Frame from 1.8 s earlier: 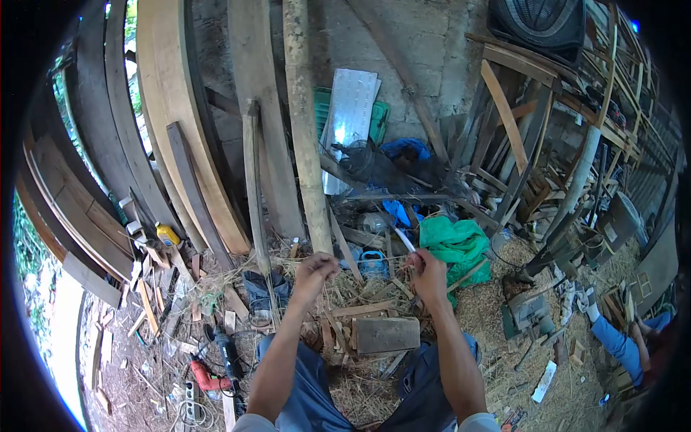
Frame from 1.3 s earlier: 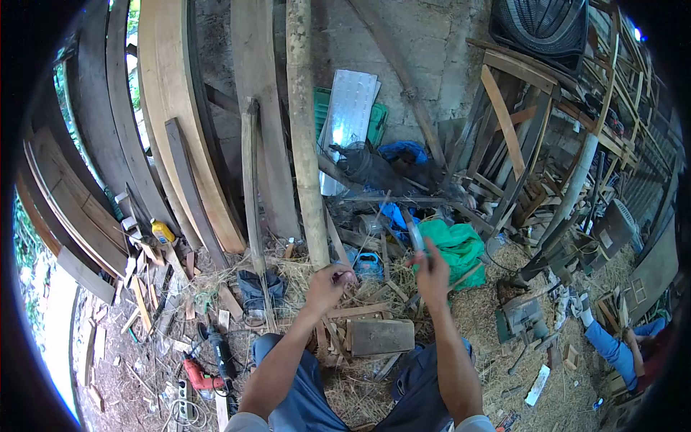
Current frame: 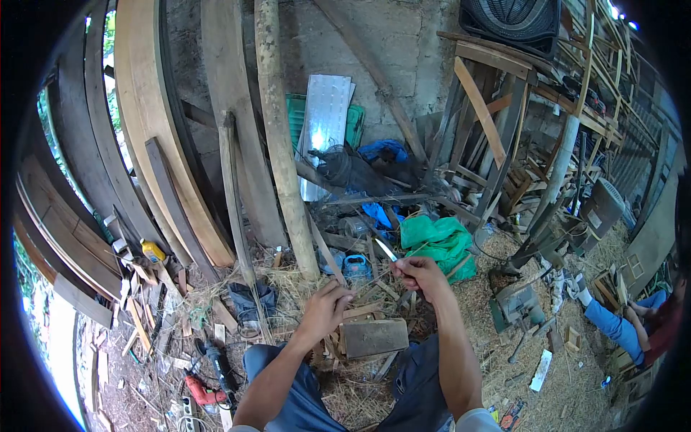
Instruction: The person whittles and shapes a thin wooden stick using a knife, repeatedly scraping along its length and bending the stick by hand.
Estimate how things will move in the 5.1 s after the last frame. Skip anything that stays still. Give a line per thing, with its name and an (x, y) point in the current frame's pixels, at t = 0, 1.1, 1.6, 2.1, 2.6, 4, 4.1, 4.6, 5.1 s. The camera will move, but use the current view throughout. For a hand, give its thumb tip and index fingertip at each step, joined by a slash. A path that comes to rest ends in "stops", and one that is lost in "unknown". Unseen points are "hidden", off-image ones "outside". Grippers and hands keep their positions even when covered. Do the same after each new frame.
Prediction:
knife with dark handle: (394, 259) (383, 270) (416, 252) (362, 279) (377, 270) (375, 272) (373, 272) (387, 267) (364, 278)
thin wooden stick: (389, 269) (384, 281) (384, 282) (372, 264) (373, 282) (377, 274) (376, 276) (378, 283) (378, 269)
left hand: (348, 297)/(349, 294) (355, 301)/(358, 299) (345, 308)/(347, 308) (347, 297)/(350, 299) (347, 304)/(349, 304) (347, 304)/(349, 305) (350, 304)/(351, 306) (346, 306)/(344, 304) (351, 294)/(352, 292)
right hand: (399, 262)/(394, 268) (388, 271)/(386, 278) (423, 257)/(418, 261) (366, 279)/(360, 283) (381, 273)/(379, 277) (379, 275)/(374, 271) (378, 277)/(374, 278) (389, 271)/(390, 275) (364, 281)/(367, 283)

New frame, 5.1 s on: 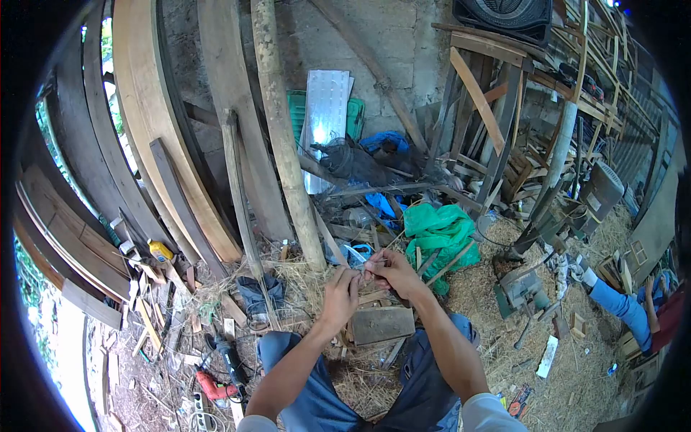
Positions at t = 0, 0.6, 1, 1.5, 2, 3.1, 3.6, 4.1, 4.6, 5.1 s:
knife with dark handle: (368, 261) (369, 261) (447, 239) (365, 262) (431, 229) (357, 269) (367, 259) (371, 262) (397, 244) (368, 264)
thin wooden stick: (381, 252) (384, 254) (368, 262) (377, 259) (368, 263) (377, 268) (372, 266) (374, 267) (375, 263) (372, 262)
left hand: (356, 277)/(357, 275) (359, 279)/(361, 276) (329, 280)/(330, 278) (349, 282)/(350, 278) (333, 288)/(334, 284) (350, 284)/(350, 283) (345, 285)/(346, 283) (346, 285)/(346, 282) (344, 280)/(343, 278) (347, 282)/(349, 280)
right hand: (368, 264)/(371, 266) (375, 263)/(375, 265) (448, 226)/(444, 227) (370, 262)/(368, 269) (431, 233)/(426, 236) (363, 274)/(363, 279) (371, 264)/(369, 269) (382, 261)/(379, 264) (398, 246)/(394, 250) (371, 264)/(365, 268)

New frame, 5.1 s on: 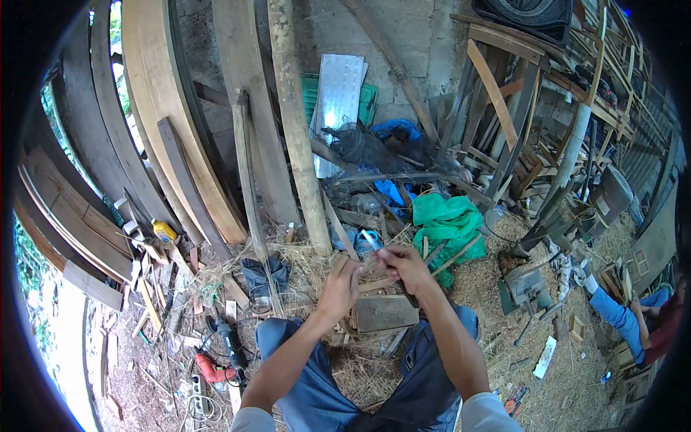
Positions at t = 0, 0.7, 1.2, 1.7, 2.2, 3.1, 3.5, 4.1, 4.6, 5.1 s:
knife with dark handle: (379, 251) (376, 251) (424, 230) (407, 226) (411, 233) (397, 230) (392, 236) (376, 253) (380, 242) (385, 236)
thin wooden stick: (383, 248) (387, 247) (360, 250) (369, 250) (376, 253) (378, 257) (377, 259) (375, 260) (372, 250) (377, 240)
right hand: (382, 251)/(375, 254) (380, 252)/(373, 257) (424, 228)/(419, 230) (407, 231)/(402, 232) (399, 232)/(408, 246) (399, 236)/(396, 244) (391, 245)/(391, 250) (375, 256)/(380, 260) (379, 252)/(380, 251) (383, 246)/(384, 246)

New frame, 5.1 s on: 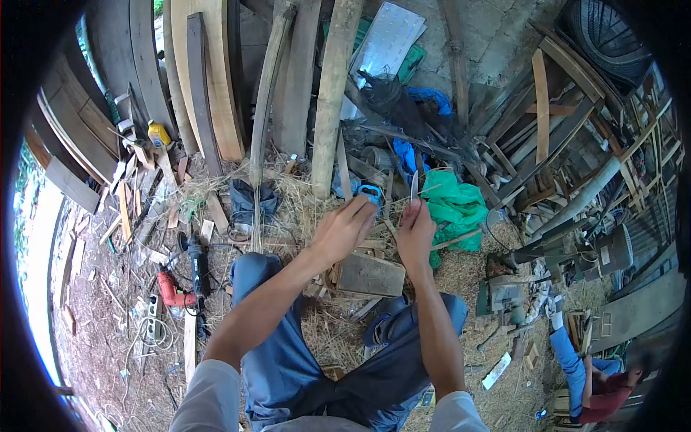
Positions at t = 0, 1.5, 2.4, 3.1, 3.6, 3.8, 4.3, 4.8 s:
knife with dark handle: (413, 197) (403, 200) (388, 213) (407, 204) (404, 210) (422, 204) (414, 204) (423, 208)
thin wooden stick: (407, 199) (408, 202) (404, 203) (412, 211) (417, 211) (412, 215) (415, 213) (411, 219)
left hand: (371, 219)/(371, 211) (372, 218)/(374, 213) (374, 216)/(375, 212) (375, 224)/(376, 220) (377, 227)/(377, 222) (374, 227)/(375, 223) (378, 224)/(376, 222) (379, 230)/(374, 228)
right hand: (408, 206)/(408, 208) (399, 208)/(397, 214) (393, 216)/(388, 208) (411, 208)/(402, 210) (411, 211)/(409, 220) (426, 208)/(423, 212) (418, 210)/(411, 209) (430, 210)/(423, 216)

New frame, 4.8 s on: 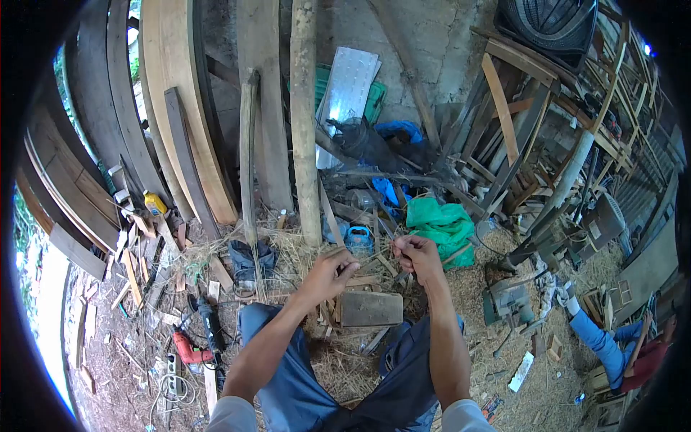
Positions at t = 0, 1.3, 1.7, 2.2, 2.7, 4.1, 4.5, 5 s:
knife with dark handle: (393, 239) (388, 246) (375, 257) (426, 245) (386, 253) (419, 226) (369, 253) (381, 246)
thin wooden stick: (383, 251) (330, 207) (346, 249) (377, 236) (381, 237) (379, 244) (375, 242) (383, 245)
left hand: (357, 266)/(352, 265) (333, 239)/(336, 240) (333, 239)/(334, 239) (330, 244)/(332, 245) (358, 264)/(360, 264) (344, 262)/(343, 261) (356, 261)/(353, 258) (360, 266)/(358, 263)
right hand: (399, 239)/(395, 246) (380, 242)/(378, 247) (363, 262)/(364, 262) (423, 227)/(420, 235) (374, 250)/(372, 254) (415, 233)/(410, 235) (368, 249)/(363, 255) (383, 246)/(380, 254)

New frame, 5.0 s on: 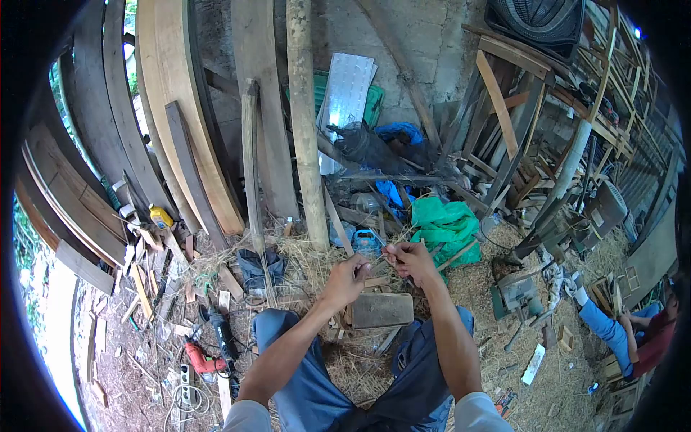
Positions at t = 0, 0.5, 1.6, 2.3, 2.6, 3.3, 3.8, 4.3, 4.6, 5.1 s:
knife with dark handle: (389, 246) (395, 238) (378, 243) (375, 249) (383, 244) (396, 236) (382, 245) (379, 245) (390, 234) (417, 229)
right hand: (390, 246)/(388, 254) (402, 237)/(395, 242) (383, 246)/(378, 250) (380, 250)/(381, 256) (387, 247)/(388, 255) (400, 240)/(397, 247) (387, 247)/(388, 253) (383, 248)/(381, 252) (393, 237)/(390, 247) (420, 228)/(415, 237)

